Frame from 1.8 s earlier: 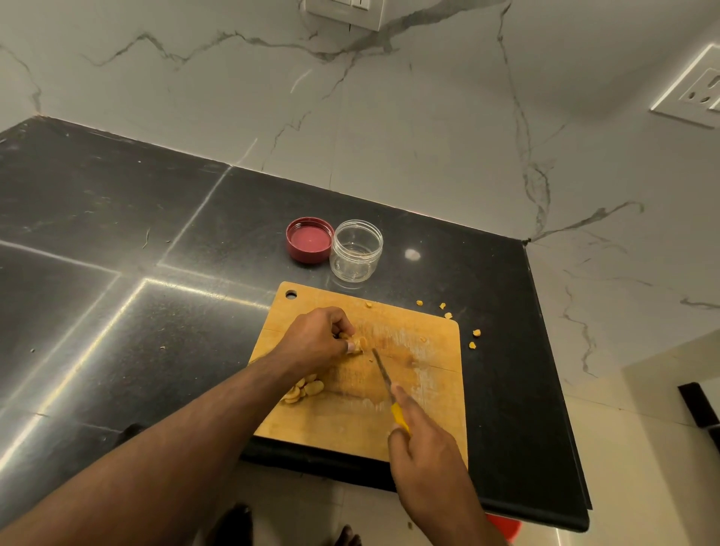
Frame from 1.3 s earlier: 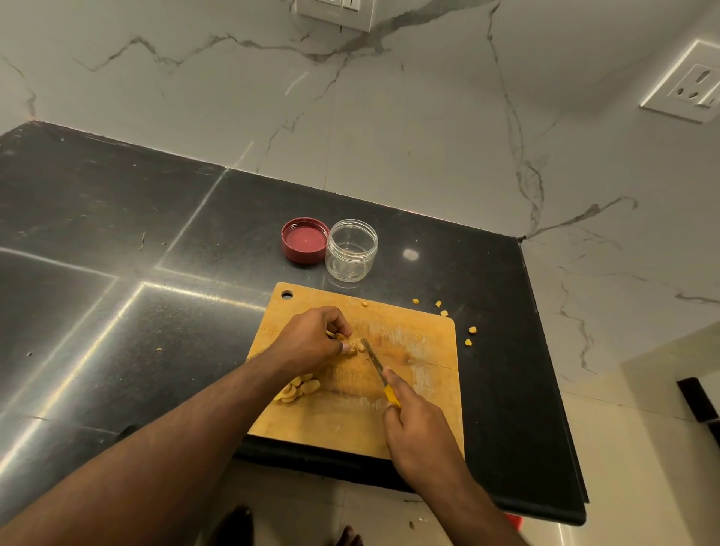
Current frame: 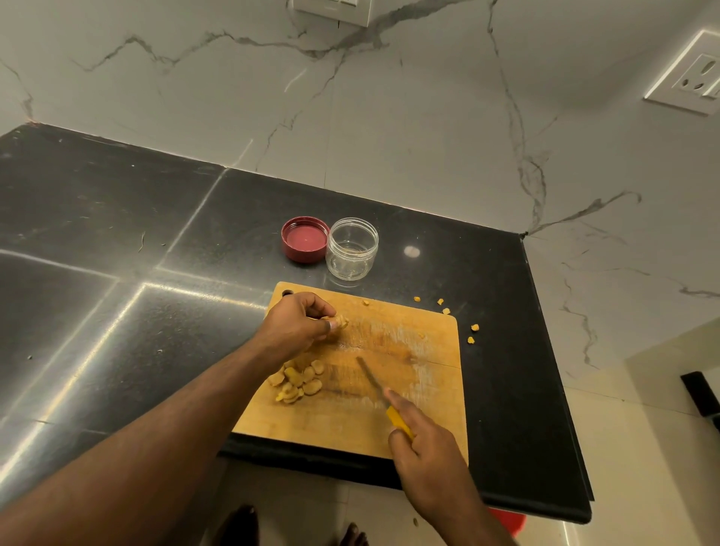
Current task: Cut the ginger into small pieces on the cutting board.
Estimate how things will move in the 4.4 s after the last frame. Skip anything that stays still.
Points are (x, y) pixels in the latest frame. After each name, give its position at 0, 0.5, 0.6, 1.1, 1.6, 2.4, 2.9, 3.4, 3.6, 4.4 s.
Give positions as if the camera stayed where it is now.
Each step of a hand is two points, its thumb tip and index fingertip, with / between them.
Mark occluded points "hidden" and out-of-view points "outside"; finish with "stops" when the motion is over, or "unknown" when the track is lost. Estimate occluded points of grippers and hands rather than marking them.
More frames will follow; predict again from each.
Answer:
yellow-handled knife: (387, 403) (348, 407) (366, 405) (399, 389) (397, 388) (403, 390) (390, 379) (379, 379) (377, 372) (411, 391)
knob of ginger: (338, 322) (333, 324) (340, 329) (355, 343) stops
left hand: (337, 320)/(334, 314) (330, 324)/(328, 317) (335, 331)/(335, 323) (357, 340)/(356, 327) (354, 346)/(356, 322) (357, 351)/(359, 333) (363, 349)/(360, 334) stops
right hand: (389, 425)/(378, 385) (359, 428)/(345, 384) (378, 426)/(362, 386) (402, 413)/(396, 373) (401, 408)/(397, 367) (406, 411)/(404, 371) (392, 405)/(391, 360) (378, 408)/(378, 363) (375, 409)/(376, 362) (411, 416)/(409, 374)

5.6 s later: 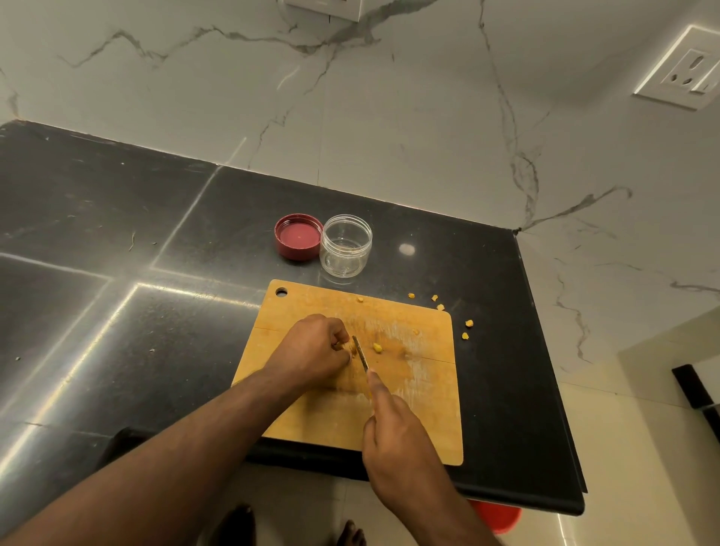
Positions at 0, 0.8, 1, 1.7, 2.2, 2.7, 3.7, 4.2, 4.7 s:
yellow-handled knife: (366, 367) (368, 388) (379, 380) (374, 403) (384, 395) (378, 379) (359, 367) (381, 386) (373, 402)
knob of ginger: (349, 347) (348, 345) (348, 347) (348, 344) (346, 332) (346, 345) stops
left hand: (348, 348)/(349, 335) (350, 343)/(349, 329) (349, 345)/(349, 332) (349, 348)/(349, 337) (349, 333)/(343, 328) (346, 342)/(349, 331) stops
right hand: (368, 406)/(368, 358) (371, 426)/(370, 376) (377, 411)/(376, 364) (384, 434)/(369, 388) (393, 433)/(374, 391) (380, 402)/(378, 359) (363, 404)/(362, 357) (384, 411)/(381, 367) (381, 424)/(370, 381)

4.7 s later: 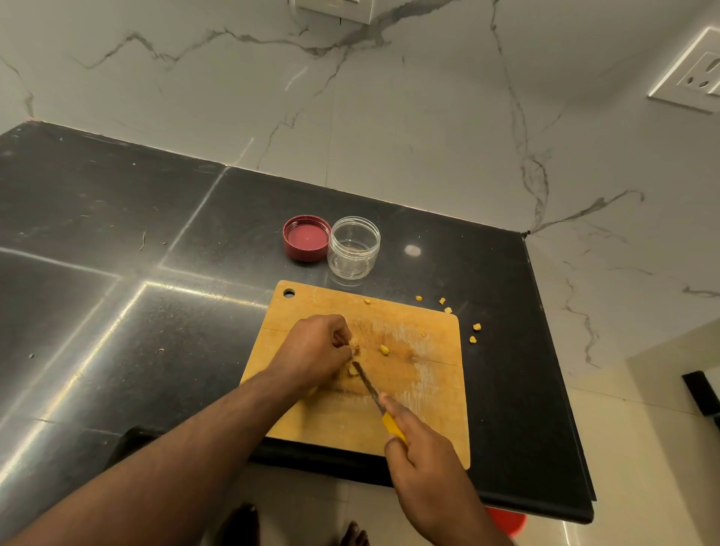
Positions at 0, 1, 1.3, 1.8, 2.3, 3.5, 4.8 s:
yellow-handled knife: (380, 405) (368, 366) (364, 359) (372, 384) (383, 383) (364, 373) (357, 358)
right hand: (389, 428)/(378, 384) (372, 399)/(370, 353) (369, 394)/(365, 349) (373, 424)/(373, 374) (384, 408)/(381, 363) (367, 415)/(366, 365) (363, 394)/(359, 351)

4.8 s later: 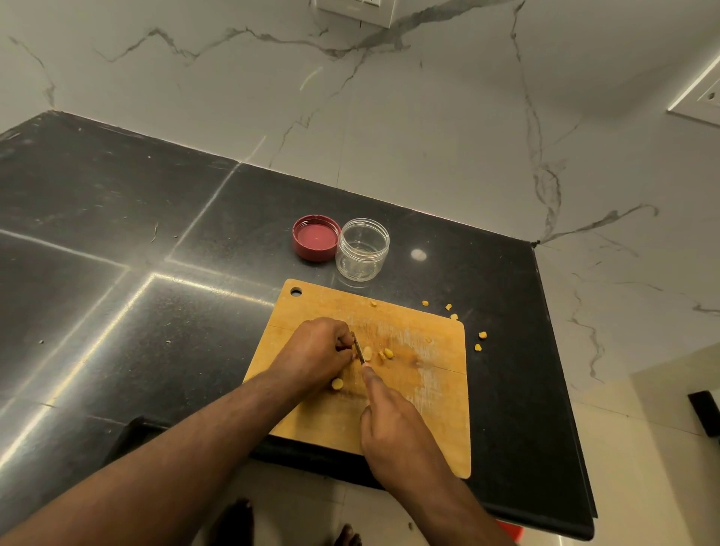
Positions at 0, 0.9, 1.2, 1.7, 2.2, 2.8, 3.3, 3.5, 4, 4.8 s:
yellow-handled knife: (362, 360) (376, 400) (389, 399) (367, 373) (363, 368) (358, 355) (357, 356) (359, 358) (359, 366) (371, 389)
left hand: (351, 347)/(355, 348) (352, 348)/(355, 340) (350, 348)/(355, 339) (350, 347)/(353, 345) (349, 346)/(351, 351) (350, 343)/(351, 348) (348, 342)/(351, 344) (347, 343)/(351, 341) (347, 340)/(352, 339) (346, 334)/(349, 328)
right hand: (366, 396)/(364, 353) (379, 436)/(376, 384) (394, 429)/(386, 381) (368, 401)/(368, 356) (366, 396)/(363, 354) (361, 392)/(357, 349) (360, 391)/(357, 348) (361, 395)/(359, 350) (360, 395)/(359, 352) (376, 423)/(372, 376)

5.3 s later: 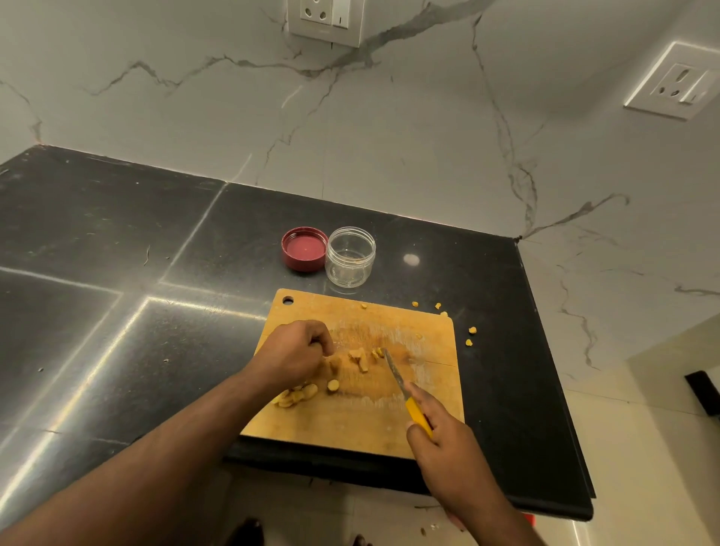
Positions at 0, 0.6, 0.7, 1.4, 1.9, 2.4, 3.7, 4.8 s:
yellow-handled knife: (406, 394) (407, 397) (411, 395) (420, 392) (417, 397) (396, 392) (383, 392) (411, 410)
small ginger chunk: (380, 351) (380, 351) (380, 351) (382, 350) (369, 356) (367, 357) (367, 356) hidden
left hand: (314, 342)/(336, 349) (366, 364)/(351, 368) (362, 358)/(337, 374) (387, 351)/(391, 339) (370, 352)/(377, 345) (370, 353)/(370, 342) (366, 351)/(367, 342) (376, 367)/(380, 353)
right hand: (410, 422)/(400, 378) (416, 428)/(403, 382) (419, 424)/(407, 381) (419, 420)/(414, 380) (419, 425)/(415, 384) (397, 417)/(396, 374) (384, 423)/(383, 377) (413, 441)/(409, 396)

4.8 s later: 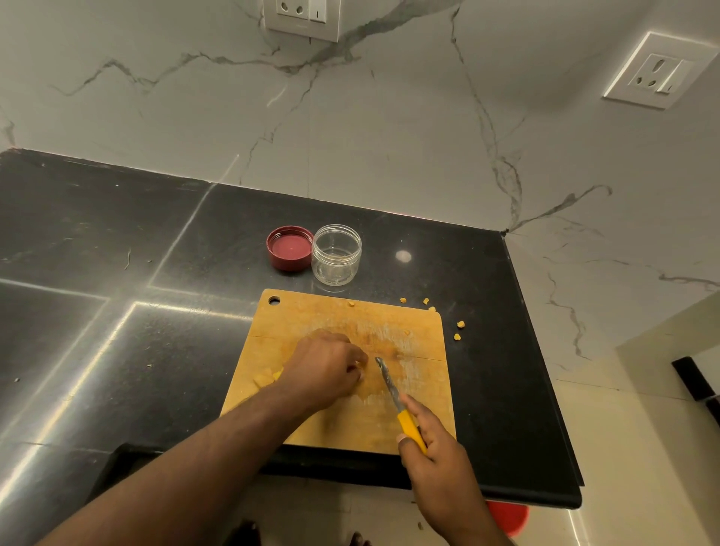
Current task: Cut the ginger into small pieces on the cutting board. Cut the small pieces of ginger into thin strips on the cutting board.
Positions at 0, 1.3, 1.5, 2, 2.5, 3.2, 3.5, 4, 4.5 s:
yellow-handled knife: (399, 406) (450, 354) (430, 370) (424, 374) (410, 367) (409, 347) (399, 353) (387, 359) (385, 354)
left hand: (364, 364)/(368, 351) (343, 335)/(346, 306) (353, 330)/(352, 294) (372, 344)/(402, 321) (359, 350)/(395, 327) (363, 310)/(376, 306) (363, 310)/(371, 318) (339, 301)/(345, 317) (376, 327)/(367, 327)
right hand: (402, 437)/(397, 392) (459, 389)/(451, 356) (437, 400)/(429, 363) (428, 398)/(425, 359) (417, 387)/(411, 352) (424, 371)/(411, 350) (409, 375)/(400, 352) (397, 377)/(392, 352) (395, 369)/(389, 346)

